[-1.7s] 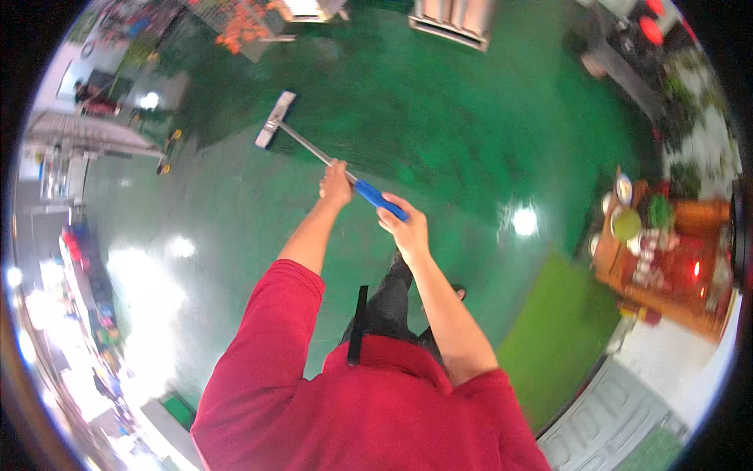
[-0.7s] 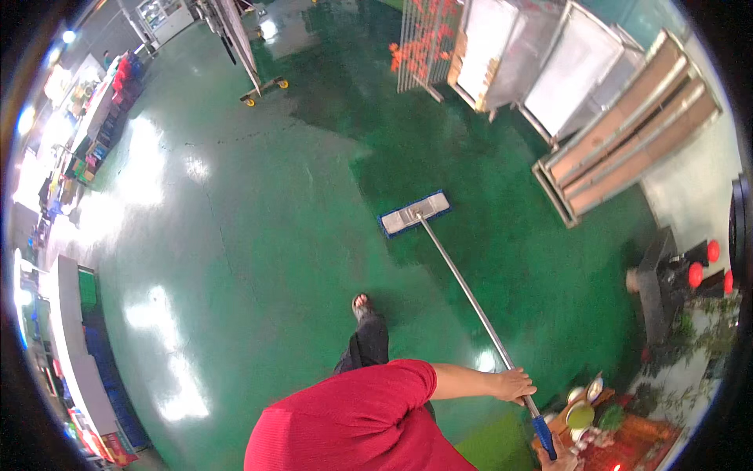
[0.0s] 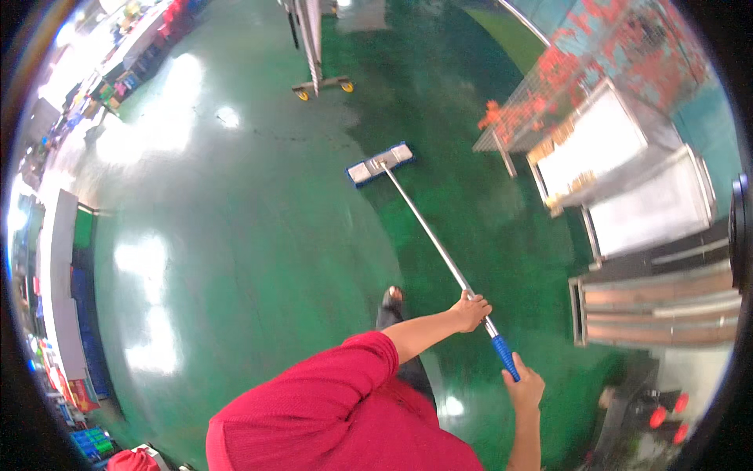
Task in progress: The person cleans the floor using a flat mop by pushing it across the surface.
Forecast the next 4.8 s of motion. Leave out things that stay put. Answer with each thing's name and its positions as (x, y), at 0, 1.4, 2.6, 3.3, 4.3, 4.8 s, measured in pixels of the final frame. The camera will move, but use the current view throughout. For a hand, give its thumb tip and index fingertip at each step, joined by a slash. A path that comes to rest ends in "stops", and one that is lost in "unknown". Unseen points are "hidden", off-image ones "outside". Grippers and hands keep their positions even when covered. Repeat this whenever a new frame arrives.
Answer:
flat mop with silver pole and blue grip: (440, 247) (346, 143) (239, 142) (267, 374) (247, 291) (216, 185)
left hand: (476, 323)/(482, 312) (380, 210)/(391, 202) (253, 159)/(261, 145) (251, 417)/(269, 424) (259, 339)/(265, 335) (234, 191)/(239, 184)
right hand: (505, 374)/(516, 354) (381, 255)/(406, 231) (213, 191)/(227, 178) unknown

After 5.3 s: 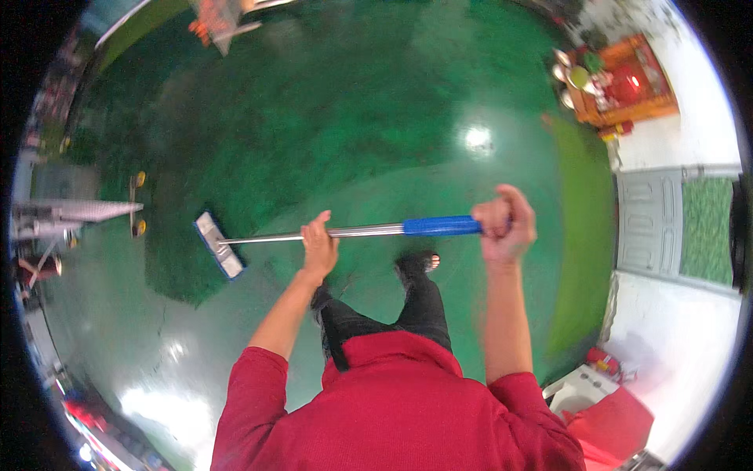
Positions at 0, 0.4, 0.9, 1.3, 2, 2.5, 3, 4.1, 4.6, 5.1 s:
flat mop with silver pole and blue grip: (344, 233) (575, 198) (630, 177) (635, 196) (628, 285) (624, 278) (477, 304) (620, 281) (607, 335) (398, 370)
left hand: (334, 240)/(327, 214) (535, 201)/(548, 179) (601, 188)/(614, 177) (608, 204)/(618, 197) (609, 286)/(611, 283) (605, 275)/(608, 270) (425, 292)/(424, 282) (600, 270)/(604, 262) (598, 336)/(599, 327) (362, 352)/(356, 343)
right hand: (522, 200)/(498, 192) (679, 276)/(674, 266) (691, 237)/(688, 231) (683, 256)/(680, 253) (662, 361)/(662, 354) (686, 341)/(685, 332) (580, 290)/(575, 288) (645, 337)/(647, 332) (667, 396)/(675, 381) (497, 371)/(492, 366)

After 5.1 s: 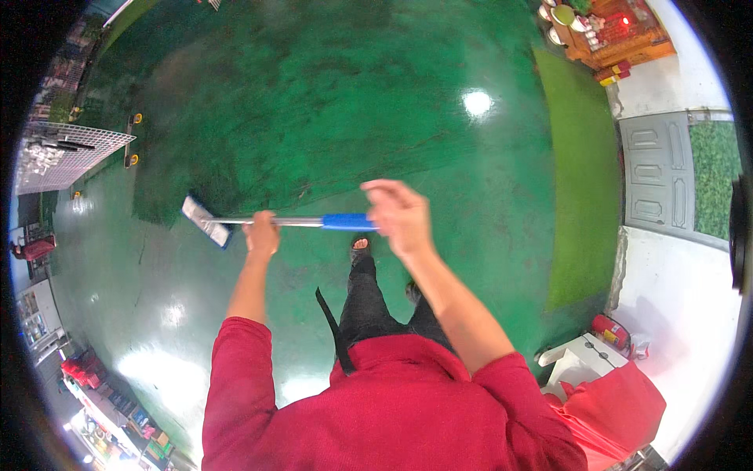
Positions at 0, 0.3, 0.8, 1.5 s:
flat mop with silver pole and blue grip: (287, 221) (344, 233) (614, 295) (560, 337)
left hand: (281, 230)/(274, 219) (332, 234)/(327, 214) (593, 285)/(605, 279) (548, 332)/(549, 325)
right hand: (382, 197)/(375, 191) (489, 230)/(482, 222) (661, 397)/(665, 385) (650, 409)/(659, 392)

